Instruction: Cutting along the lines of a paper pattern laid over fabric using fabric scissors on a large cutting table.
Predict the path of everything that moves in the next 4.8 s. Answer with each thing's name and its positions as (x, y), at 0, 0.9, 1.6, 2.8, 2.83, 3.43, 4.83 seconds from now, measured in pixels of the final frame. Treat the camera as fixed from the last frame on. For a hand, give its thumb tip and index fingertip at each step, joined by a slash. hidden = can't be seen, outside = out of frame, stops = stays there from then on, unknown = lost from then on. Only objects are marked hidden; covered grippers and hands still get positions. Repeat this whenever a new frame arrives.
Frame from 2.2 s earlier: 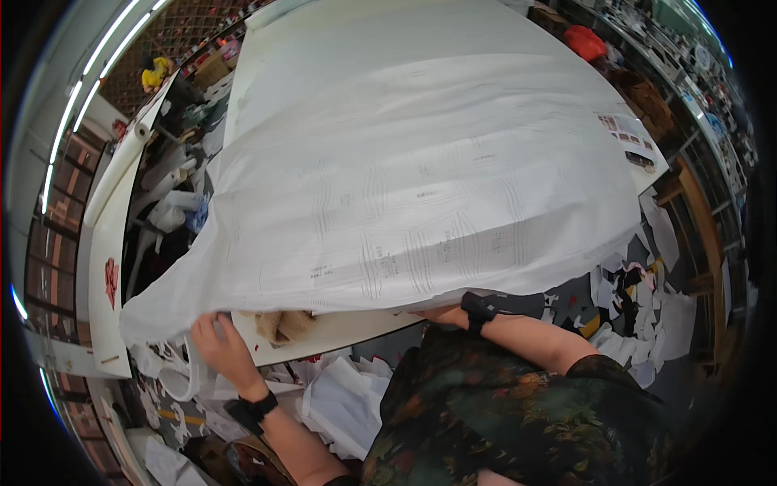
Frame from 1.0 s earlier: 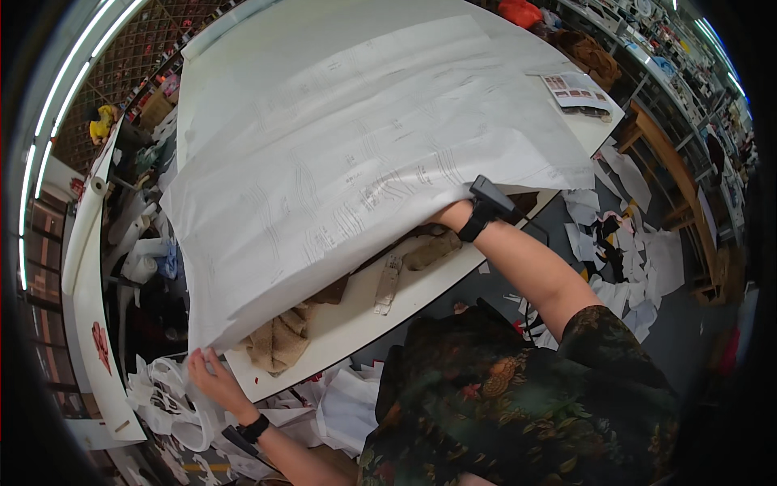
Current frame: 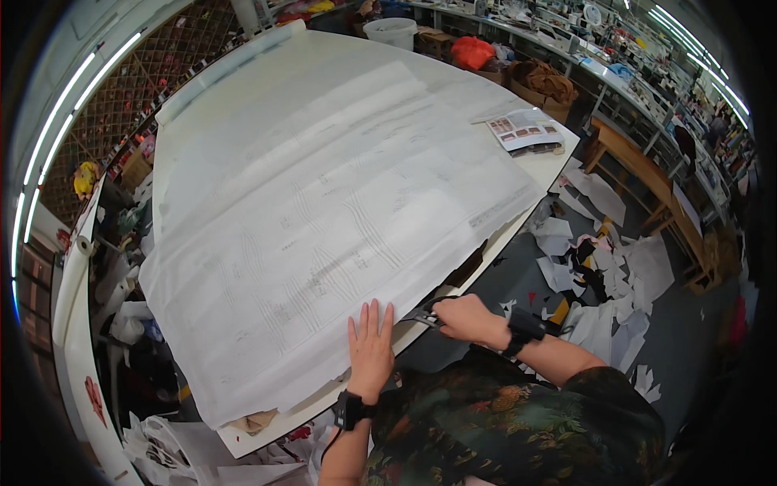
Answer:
black fabric scissors: (425, 317) (522, 195) (534, 182) (518, 174) (517, 174) (465, 188) (425, 186)
large white paper pattern sheet: (334, 249) (328, 257) (377, 204) (399, 183) (401, 184) (403, 201) (367, 274)
left hand: (385, 347)/(390, 311) (267, 462)/(242, 451) (462, 233)/(440, 215) (537, 210)/(533, 199) (539, 210)/(535, 199) (553, 206)/(549, 198) (483, 277)/(463, 274)
right hand: (445, 329)/(447, 319) (542, 225)/(557, 223) (558, 183)/(571, 192) (546, 171)/(558, 173) (545, 171)/(557, 174) (496, 191)/(510, 192) (463, 191)/(463, 188)

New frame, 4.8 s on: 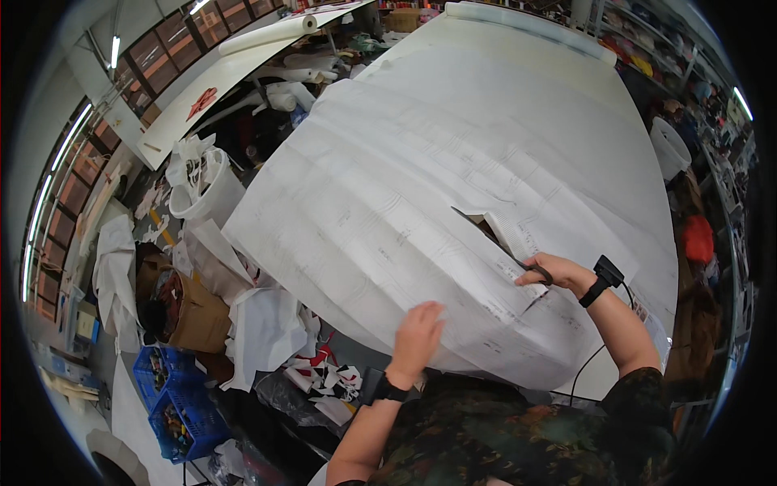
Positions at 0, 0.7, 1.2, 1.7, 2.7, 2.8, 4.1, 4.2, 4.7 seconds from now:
black fabric scissors: (510, 253) (474, 231) (435, 207) (379, 186) (339, 152) (338, 152) (298, 129) (293, 129) (288, 129)
large white paper pattern sheet: (419, 237) (390, 224) (378, 205) (339, 182) (338, 181) (339, 181) (295, 164) (296, 166) (293, 170)
left hand: (451, 330)/(448, 312) (410, 343)/(411, 316) (389, 340)/(403, 320) (338, 286)/(345, 278) (361, 284)/(367, 282) (362, 286)/(367, 283) (281, 227)/(288, 202) (282, 228)/(288, 203) (286, 232)/(293, 206)
right hand: (518, 286)/(523, 287) (481, 255)/(507, 264) (451, 230)/(474, 237) (383, 201)/(408, 218) (341, 164)/(363, 173) (339, 164)/(362, 172) (294, 136)/(311, 140) (288, 134)/(307, 139) (284, 139)/(303, 139)

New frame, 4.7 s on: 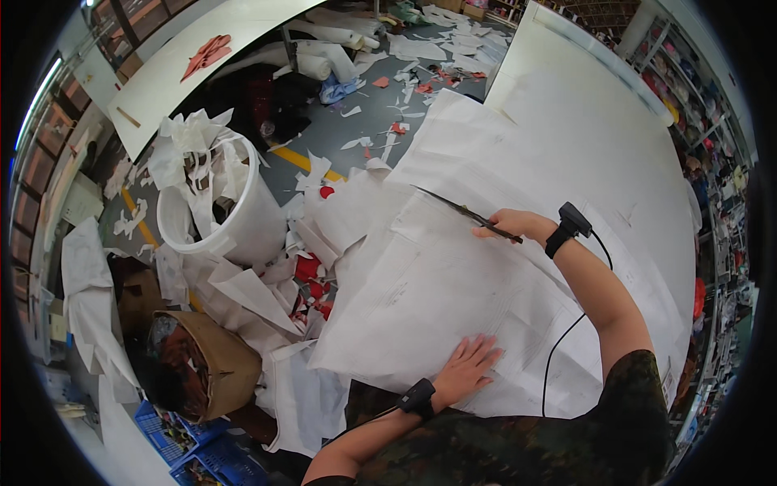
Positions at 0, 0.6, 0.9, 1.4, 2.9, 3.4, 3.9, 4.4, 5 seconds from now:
black fabric scissors: (469, 214) (378, 156) (350, 141) (341, 139) (590, 438) (628, 407) (645, 379) (679, 389) (679, 389)
large white paper pattern sheet: (467, 279) (426, 249) (418, 242) (395, 277) (615, 380) (670, 378) (679, 378) (691, 381) (691, 381)
wide white paper pattern section: hidden hidden hidden (532, 217) (532, 217) (532, 217) (532, 217) (515, 249) (585, 227)
left hand: (492, 383)/(501, 352) (391, 304)/(383, 278) (390, 315)/(382, 279) (383, 318)/(391, 286) (557, 317)/(570, 299) (592, 356)/(600, 337) (592, 366)/(592, 350) (577, 299)/(571, 298) (702, 319)/(696, 303)
right hand: (473, 238)/(499, 243) (433, 216)/(458, 226) (411, 202)/(439, 214) (381, 218)/(409, 219) (554, 443)/(546, 452) (600, 419)/(594, 430) (621, 395)/(625, 392) (656, 334)/(653, 336) (692, 324)/(701, 312)

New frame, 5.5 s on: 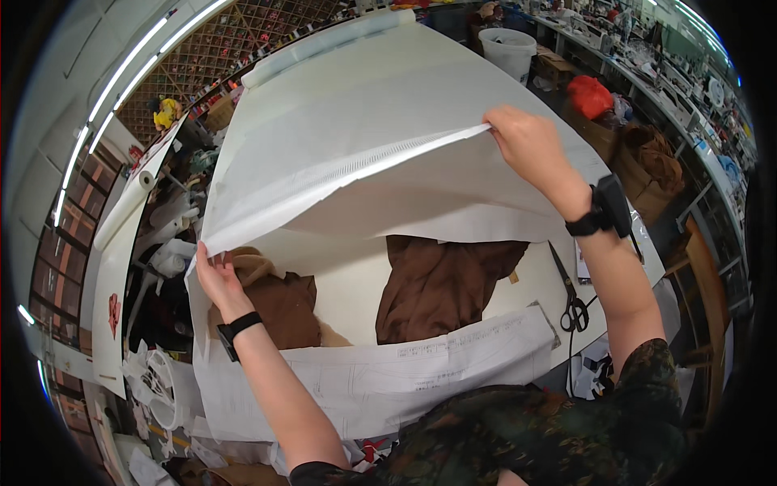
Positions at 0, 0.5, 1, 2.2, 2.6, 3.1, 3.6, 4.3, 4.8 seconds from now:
large white paper pattern sheet: (388, 383) (388, 383) (388, 383) (388, 383) (388, 383) (345, 413) (517, 407) (285, 413) (388, 374)
wide white paper pattern section: (376, 188) (400, 204) (410, 258) (379, 288) (386, 291) (382, 297) outside outside outside
left hand: (199, 247)/(204, 243) (223, 335)/(225, 325) (284, 362)/(282, 362) (254, 385)/(252, 384) (257, 381)/(255, 381) (202, 348)/(202, 342) outside outside unknown
right hand: (502, 131)/(494, 127) (540, 265)/(530, 251) (517, 329)/(510, 325) (530, 330)/(522, 329) (545, 328)/(539, 329) (499, 381)/(478, 378) (512, 331)/(498, 318) (470, 260)/(454, 244) (468, 283)/(453, 274)

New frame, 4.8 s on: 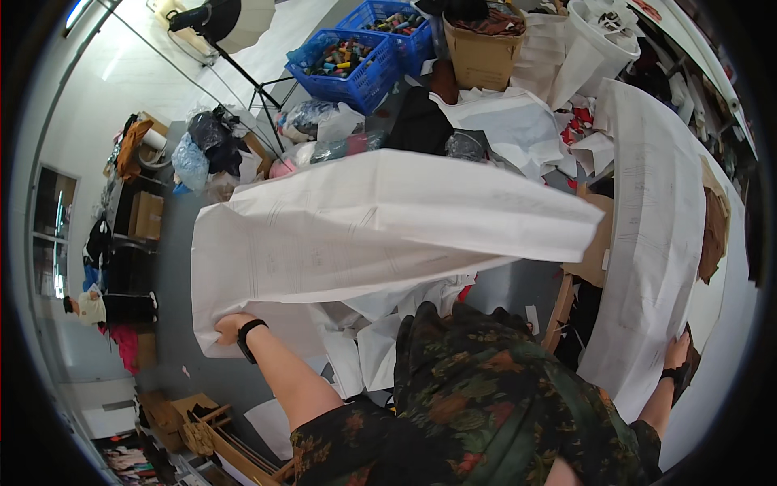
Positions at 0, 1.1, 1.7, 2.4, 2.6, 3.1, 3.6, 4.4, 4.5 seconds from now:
large white paper pattern sheet: (649, 249) (669, 162) (670, 245) (713, 297) (695, 283) (662, 271) (661, 271) (668, 271) (669, 272)
wide white paper pattern section: (382, 231) (408, 175) hidden hidden hidden hidden hidden hidden hidden
narrow white paper pattern strips: hidden (680, 388) (680, 388) (680, 388) (680, 386) (662, 391) (688, 376) (673, 365) (673, 365)
left hand: (217, 331)/(215, 335) (395, 192)/(395, 189) (626, 172)/(628, 186) (737, 162)/(734, 165) (738, 181)/(736, 184) (693, 194)/(684, 194) (694, 191)/(684, 189) stops
right hand: (678, 339)/(686, 332) (648, 275)/(655, 277) (728, 333)/(727, 339) (697, 359)/(695, 363) (682, 373)/(680, 375) (661, 399)/(662, 398) (705, 362)/(702, 364) (672, 376)/(675, 374) (672, 377)/(675, 374)

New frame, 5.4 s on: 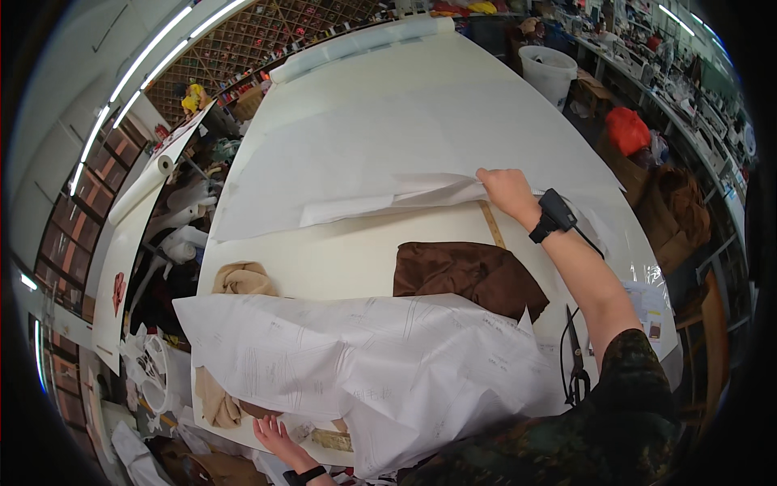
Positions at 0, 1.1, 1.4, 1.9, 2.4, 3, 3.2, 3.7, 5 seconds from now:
large white paper pattern sheet: (376, 364) (376, 364) (376, 364) (376, 364) (376, 364) (376, 364) (396, 376) (382, 384) (272, 403)
narrow white paper pattern strips: (443, 192) (358, 482) outside outside outside hidden hidden hidden hidden
left hand: (262, 426)/(257, 421) outside outside outside outside outside outside (279, 430)/(280, 425) outside
right hand: (492, 188)/(491, 187) outside outside outside outside (536, 432)/(543, 426) (575, 380)/(570, 380) (572, 374)/(575, 358) (390, 351)/(390, 340)

